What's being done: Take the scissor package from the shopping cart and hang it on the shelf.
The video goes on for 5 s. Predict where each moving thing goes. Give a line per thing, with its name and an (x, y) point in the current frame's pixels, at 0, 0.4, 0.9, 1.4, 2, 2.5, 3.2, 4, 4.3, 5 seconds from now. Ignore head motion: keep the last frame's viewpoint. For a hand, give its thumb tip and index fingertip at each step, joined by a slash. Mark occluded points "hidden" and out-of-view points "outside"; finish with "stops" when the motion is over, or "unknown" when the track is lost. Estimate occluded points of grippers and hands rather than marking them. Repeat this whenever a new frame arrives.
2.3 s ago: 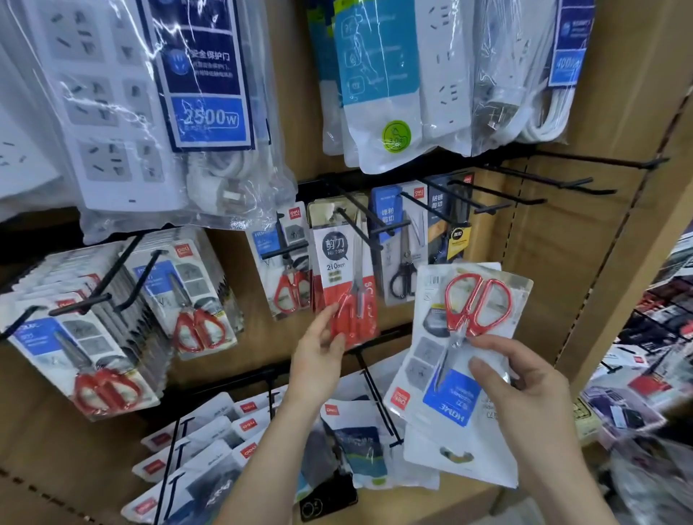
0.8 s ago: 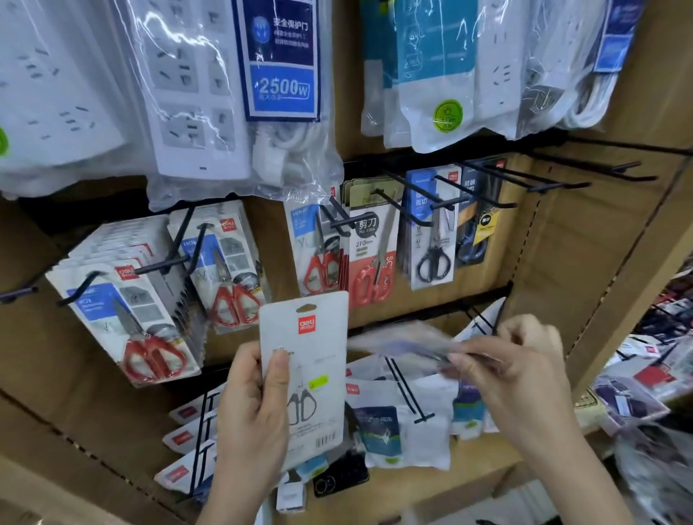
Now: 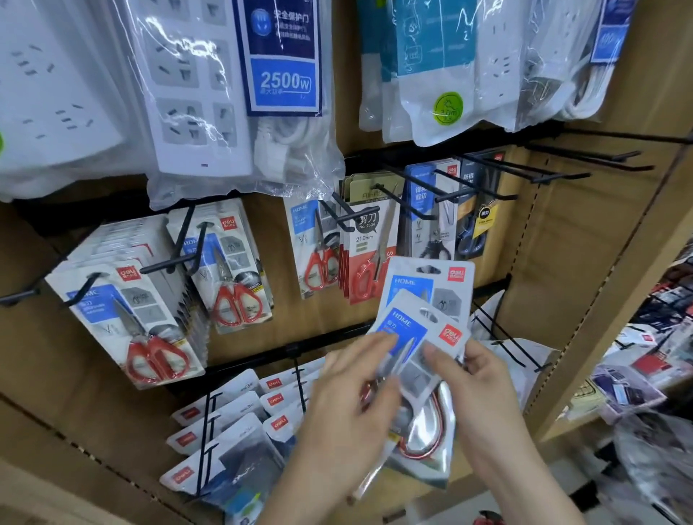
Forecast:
small red scissors package: (403, 379) (372, 383) (233, 373) (230, 344) (223, 278) (222, 270) stops
red scissors package: (431, 336) (411, 345) (351, 365) (343, 378) (336, 384) (313, 370) (357, 322) (315, 264) (316, 262) (313, 239)
left hand: (401, 373)/(403, 332) (337, 399)/(339, 391) (211, 412)/(202, 398) (188, 376)/(172, 356) (196, 338)/(190, 291) (270, 399)/(283, 372) (319, 331)/(336, 332) (294, 261)/(299, 269) (307, 312)/(313, 312) (300, 363)/(315, 358)
right hand: (422, 347)/(417, 334) (409, 328)/(395, 323) (352, 345)/(342, 328) (338, 350)/(349, 321) (334, 365)/(332, 322) (345, 366)/(316, 372) (389, 356)/(366, 366) (348, 328)/(343, 301) (355, 330)/(351, 302) (419, 374)/(403, 362)

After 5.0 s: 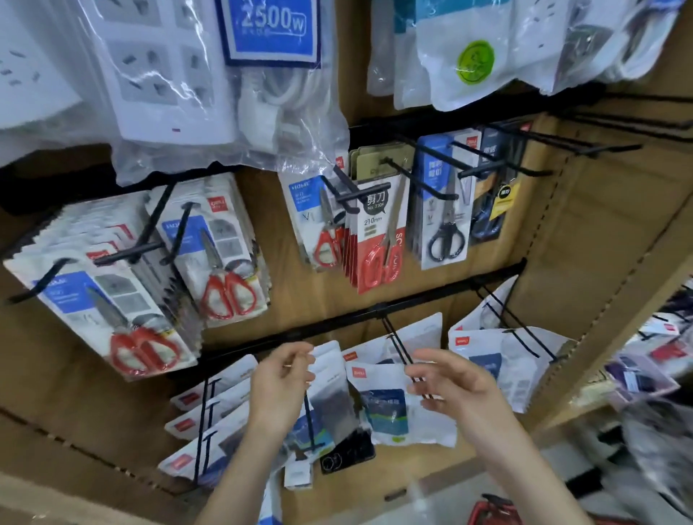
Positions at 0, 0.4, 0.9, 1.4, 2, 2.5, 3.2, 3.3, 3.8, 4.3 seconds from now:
left hand: (300, 354)/(315, 350) (366, 433)/(388, 436) outside outside outside outside outside outside outside outside
right hand: (428, 371)/(411, 357) (492, 471)/(478, 452) outside outside outside outside outside outside outside outside

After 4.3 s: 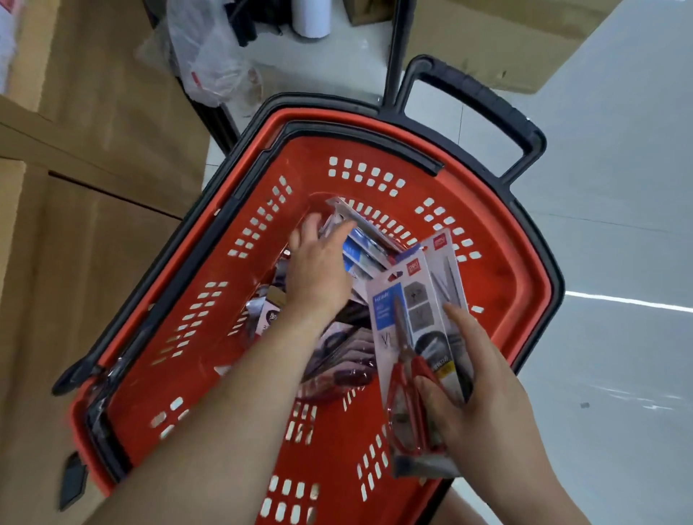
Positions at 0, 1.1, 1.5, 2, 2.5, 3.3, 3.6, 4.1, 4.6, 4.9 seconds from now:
red scissors package: (414, 363) (388, 455) hidden hidden hidden hidden hidden hidden hidden hidden
left hand: (332, 268)/(351, 215) outside/(287, 508) unknown
right hand: (415, 375)/(437, 301) (392, 342)/(325, 416) outside unknown

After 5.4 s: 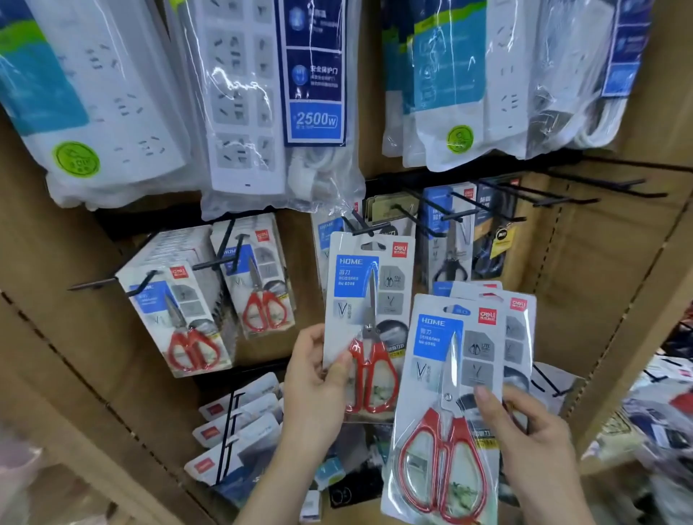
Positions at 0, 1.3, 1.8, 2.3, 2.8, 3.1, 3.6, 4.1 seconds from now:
red scissors package: (368, 325) (363, 247) (363, 247) (363, 247) (363, 247) (363, 247) (363, 247) hidden
red scissors package: (447, 409) (433, 400) (358, 363) (358, 327) (280, 357) (257, 365) (355, 326) (352, 291)
red scissors package: (519, 344) (494, 319) (468, 362) (478, 357) (426, 372) (398, 381) (472, 346) (465, 367)
black scissors package: (460, 288) (428, 277) (424, 305) (422, 310) (364, 321) (348, 319) (425, 311) (397, 322)
left hand: (347, 350)/(342, 330) (409, 376)/(418, 373) (328, 365)/(342, 358) (332, 325)/(345, 318) (251, 372)/(263, 361) (223, 379)/(236, 372) (317, 326)/(330, 329) (329, 293)/(332, 261)
right hand: (475, 390)/(471, 390) (462, 371)/(449, 367) (469, 371)/(487, 325) (488, 371)/(515, 318) (435, 404)/(430, 372) (413, 433)/(402, 373) (476, 367)/(483, 346) (475, 383)/(485, 371)

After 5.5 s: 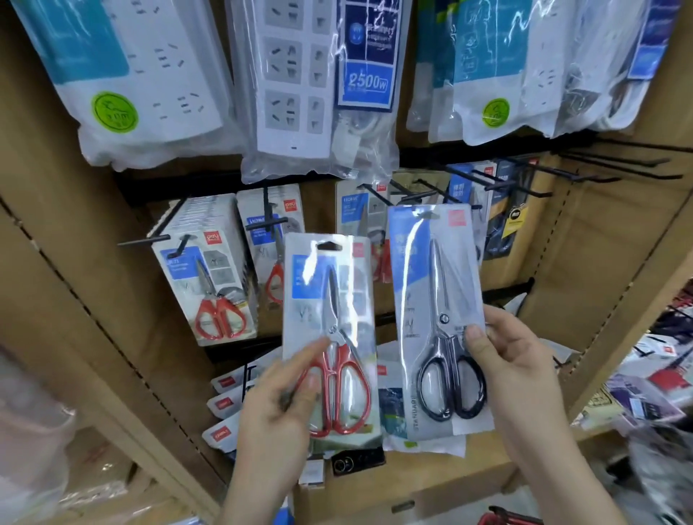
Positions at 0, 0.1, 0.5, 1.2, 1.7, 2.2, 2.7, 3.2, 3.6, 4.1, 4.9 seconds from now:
red scissors package: (330, 341) (333, 352) (400, 409) (521, 331) (533, 346) (484, 328) (480, 328) (446, 316) (419, 318) (421, 304) (382, 245)
black scissors package: (439, 325) (414, 329) (442, 352) (533, 285) (526, 278) (485, 227) (472, 218) stops
left hand: (317, 370)/(329, 329) (313, 382)/(334, 352) (413, 394)/(426, 387) (517, 339)/(535, 335) (525, 326)/(539, 332) (471, 337)/(481, 323) (469, 339)/(437, 305) (413, 339)/(431, 335) (388, 339)/(400, 335) (370, 238)/(389, 253) (362, 238)/(362, 249)
right hand: (467, 328)/(457, 312) (443, 333)/(430, 319) (465, 341)/(449, 346) (567, 275)/(554, 271) (558, 310)/(545, 285) (523, 246)/(522, 229) (502, 322)/(477, 312) (478, 329)/(453, 327) (460, 349)/(435, 352) (455, 320)/(437, 324) (417, 302)/(414, 279)

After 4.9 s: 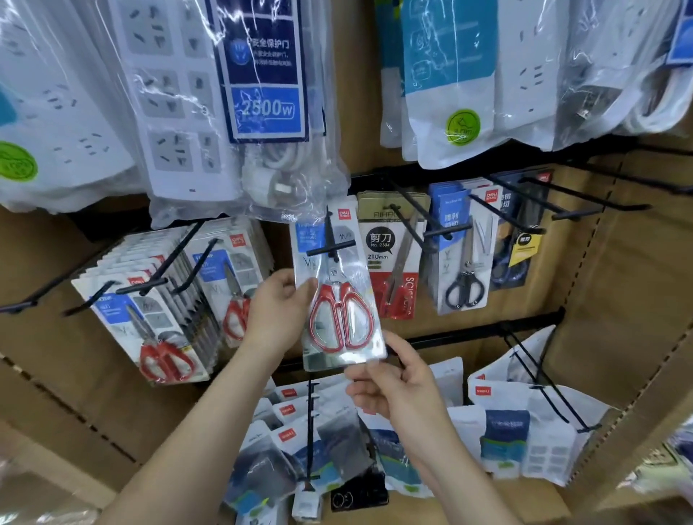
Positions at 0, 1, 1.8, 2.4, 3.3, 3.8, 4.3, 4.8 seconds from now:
red scissors package: (336, 287) (321, 269) hidden hidden hidden hidden hidden hidden
left hand: (315, 277)/(315, 289) (334, 490)/(361, 492) outside outside outside outside outside outside
right hand: (368, 361)/(368, 330) outside outside outside outside outside outside outside

